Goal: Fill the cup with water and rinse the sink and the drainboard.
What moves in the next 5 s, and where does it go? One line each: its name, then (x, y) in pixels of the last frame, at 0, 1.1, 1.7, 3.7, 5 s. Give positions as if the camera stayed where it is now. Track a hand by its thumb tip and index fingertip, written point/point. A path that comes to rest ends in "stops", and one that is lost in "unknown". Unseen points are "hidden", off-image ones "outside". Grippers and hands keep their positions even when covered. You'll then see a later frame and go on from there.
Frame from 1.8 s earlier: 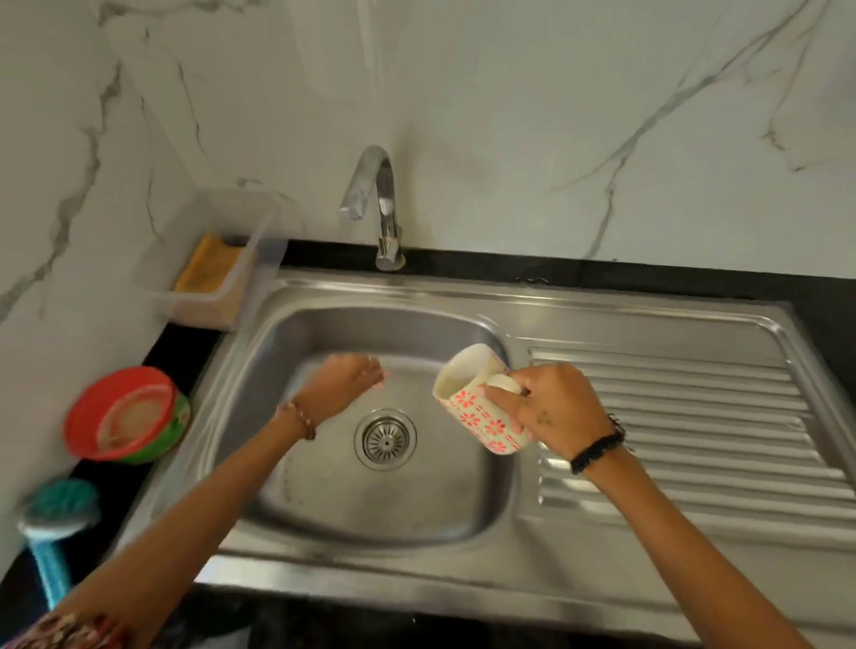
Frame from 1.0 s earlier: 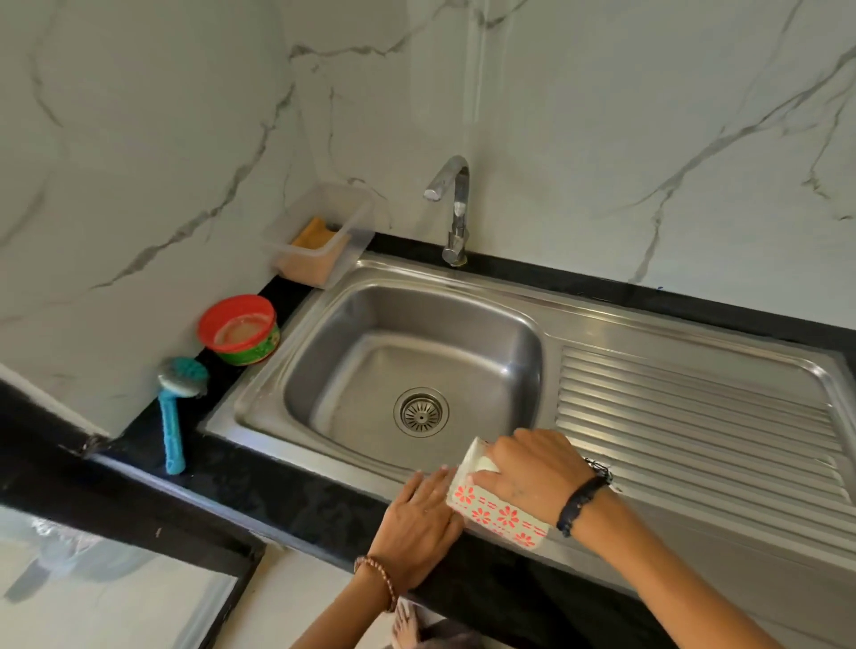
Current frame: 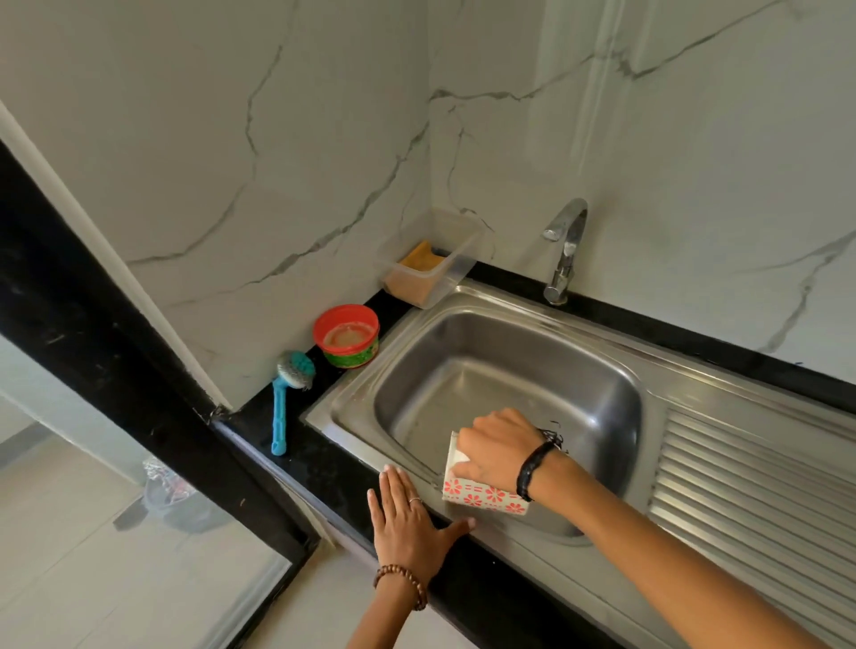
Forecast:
white mug with red flowers: (483, 479) (389, 384) (496, 356) (538, 325) (437, 353)
left hand: (477, 516)/(396, 456) (356, 400)/(334, 411) (442, 366)/(443, 336) (555, 291)/(540, 291) (408, 423)/(367, 374)
right hand: (448, 443)/(465, 428) (364, 357)/(384, 350) (500, 358)/(504, 374) (537, 321)/(536, 340) (428, 338)/(447, 350)

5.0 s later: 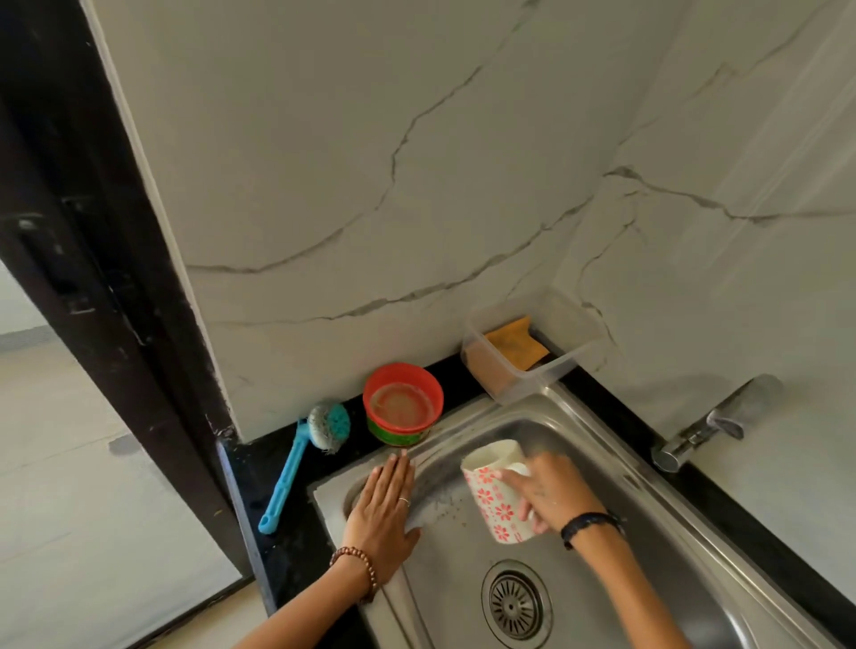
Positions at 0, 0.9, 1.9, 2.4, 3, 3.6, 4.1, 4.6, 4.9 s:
white mug with red flowers: (502, 491) (592, 549) (650, 539) (633, 532) (629, 537) (626, 533) (625, 602) (495, 508) (568, 615)
left hand: (428, 552)/(405, 460) (465, 480)/(484, 466) (689, 458)/(677, 477) (669, 442)/(678, 474) (666, 449)/(668, 470) (673, 451)/(652, 448) (571, 506)/(560, 491) (407, 552)/(398, 530) (440, 622)/(417, 605)
right hand: (499, 470)/(516, 491) (577, 504)/(590, 513) (653, 545)/(652, 580) (634, 540)/(634, 572) (631, 542)/(635, 577) (629, 537)/(630, 565) (631, 566)/(637, 581) (499, 500)/(495, 491) (557, 572)/(563, 563)

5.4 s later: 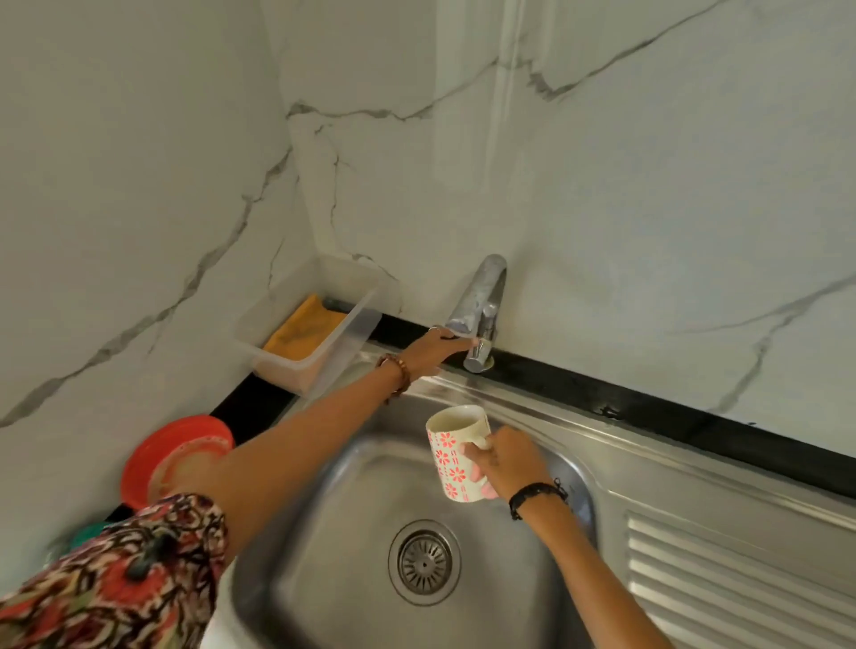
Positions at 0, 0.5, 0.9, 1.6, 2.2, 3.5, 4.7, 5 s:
white mug with red flowers: (461, 454) (471, 422) (461, 431) (470, 479) (453, 494) (452, 436) outside (426, 636)
left hand: (480, 345)/(472, 354) (472, 343)/(482, 359) (470, 345)/(466, 365) (472, 382)/(455, 391) (311, 630)/outside (456, 344)/(455, 361) outside (295, 645)/(298, 640)
right hand: (465, 439)/(474, 457) (473, 426)/(475, 441) (467, 438)/(468, 450) (472, 465)/(483, 486) (483, 482)/(480, 489) (465, 433)/(464, 435) (387, 609)/(416, 610) (412, 568)/(418, 554)

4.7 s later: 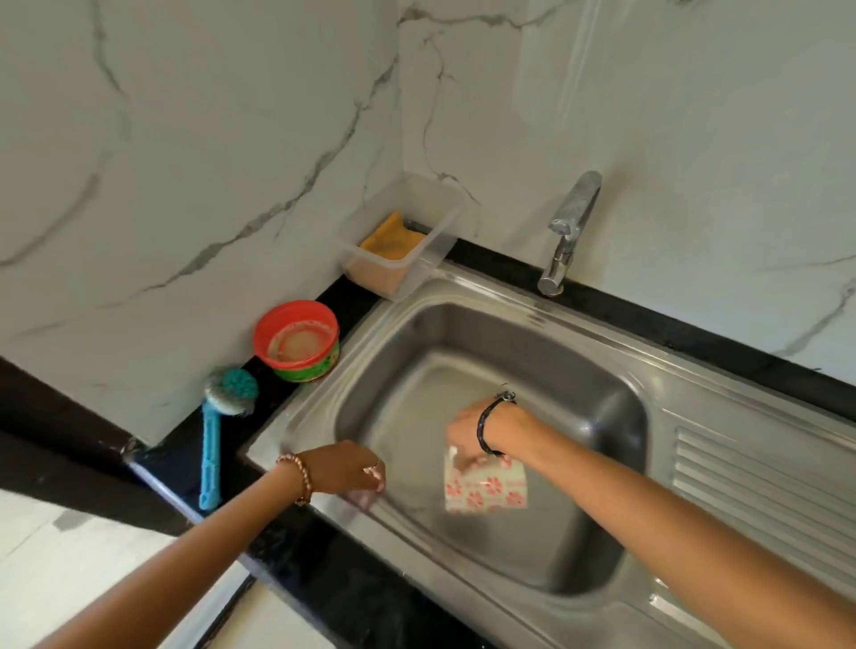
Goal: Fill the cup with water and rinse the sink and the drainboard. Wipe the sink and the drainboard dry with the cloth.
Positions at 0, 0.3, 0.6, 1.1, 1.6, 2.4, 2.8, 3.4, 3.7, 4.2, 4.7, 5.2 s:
white mug with red flowers: (486, 480) (514, 459) (457, 375) (356, 296) (335, 282) stops
orange cloth: (389, 245) (389, 245) (389, 245) (389, 245) (389, 245) (385, 252) (376, 234) (479, 307) (476, 295) (461, 295) (525, 310) (660, 371)
left hand: (382, 486)/(373, 491) (385, 482)/(384, 482) (384, 429)/(385, 396) (317, 382)/(295, 356) (307, 373)/(290, 320) (337, 243)/(344, 247) (341, 237)/(344, 241) (401, 242)/(402, 230) (407, 285)/(395, 274) (412, 259)/(399, 266) (407, 272)/(412, 240) (541, 364)/(546, 308)
right hand: (463, 463)/(488, 466) (488, 433)/(492, 426) (452, 357)/(466, 354) (360, 295)/(365, 304) (341, 274)/(345, 299) (372, 230)/(373, 242) (382, 199)/(383, 209) (476, 289)/(491, 282) (432, 327)/(461, 272) (439, 309)/(421, 279) (526, 331)/(501, 290) (653, 388)/(631, 347)

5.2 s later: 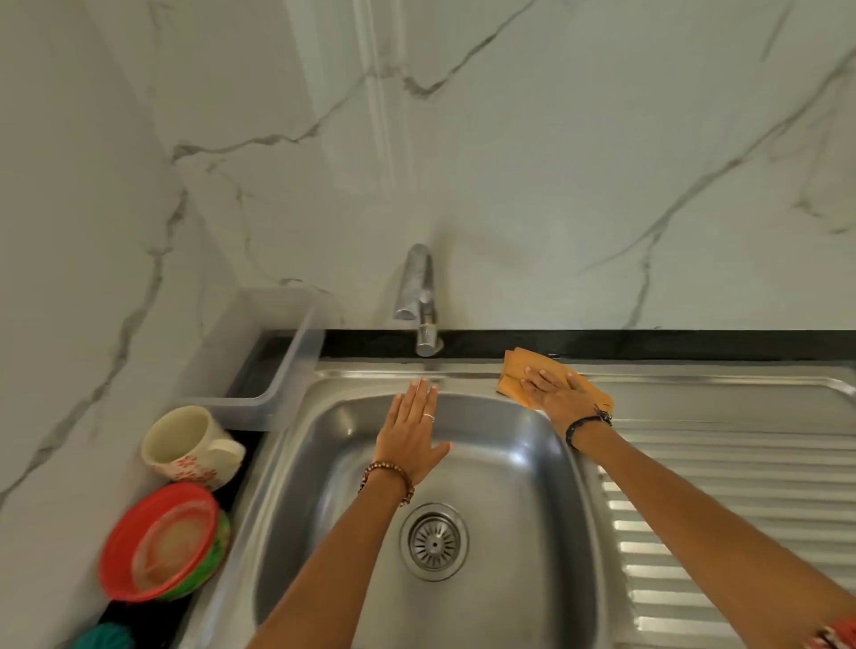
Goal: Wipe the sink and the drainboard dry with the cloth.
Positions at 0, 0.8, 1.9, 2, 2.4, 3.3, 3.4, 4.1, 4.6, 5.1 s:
orange cloth: (552, 384) (836, 384) outside outside outside outside outside outside outside (832, 420)
left hand: (451, 431)/(433, 376) (740, 430)/(699, 378) outside/(812, 538) outside/(822, 554) outside/(811, 629) outside/(592, 641) outside/(567, 645) (715, 647)/(631, 527) (773, 514)/(672, 438) (697, 492)/(603, 440)
right hand: (553, 403)/(521, 373) (823, 399)/(799, 384) outside outside outside outside outside outside (839, 477)/(848, 435) (799, 407)/(825, 382)

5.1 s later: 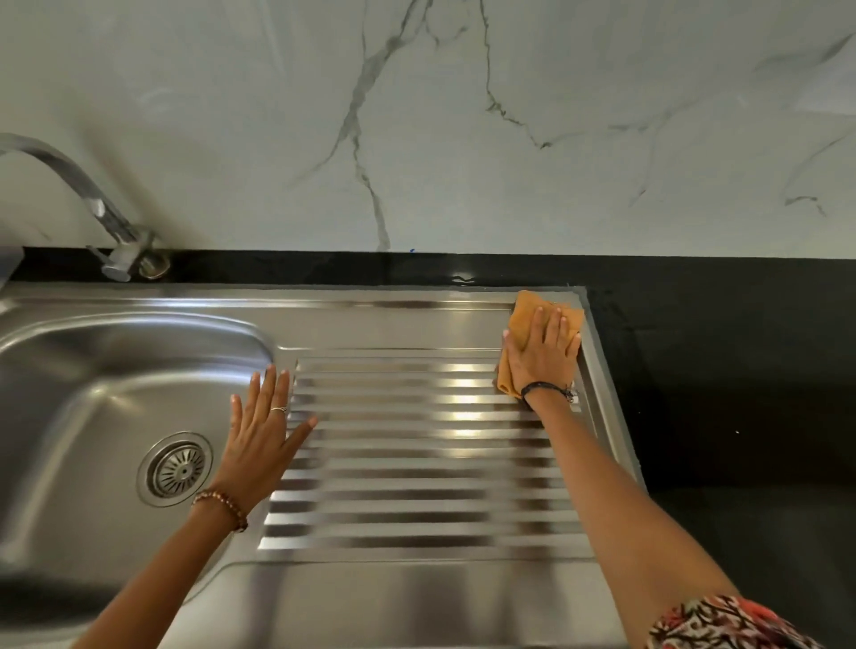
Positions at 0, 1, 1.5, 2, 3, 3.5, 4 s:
orange cloth: (539, 344) (268, 390) (401, 392) (547, 386) (562, 444) (442, 405) (294, 436)
left hand: (315, 425)/(279, 372) (211, 480)/(189, 417) (301, 496)/(271, 424) (370, 534)/(330, 440) (335, 521)/(303, 440) (264, 550)/(238, 466) (243, 607)/(204, 528)
right hand: (510, 332)/(545, 307) (238, 393)/(236, 354) (382, 384)/(394, 347) (537, 380)/(563, 355) (542, 425)/(576, 400) (422, 390)/(442, 356) (263, 445)/(255, 409)

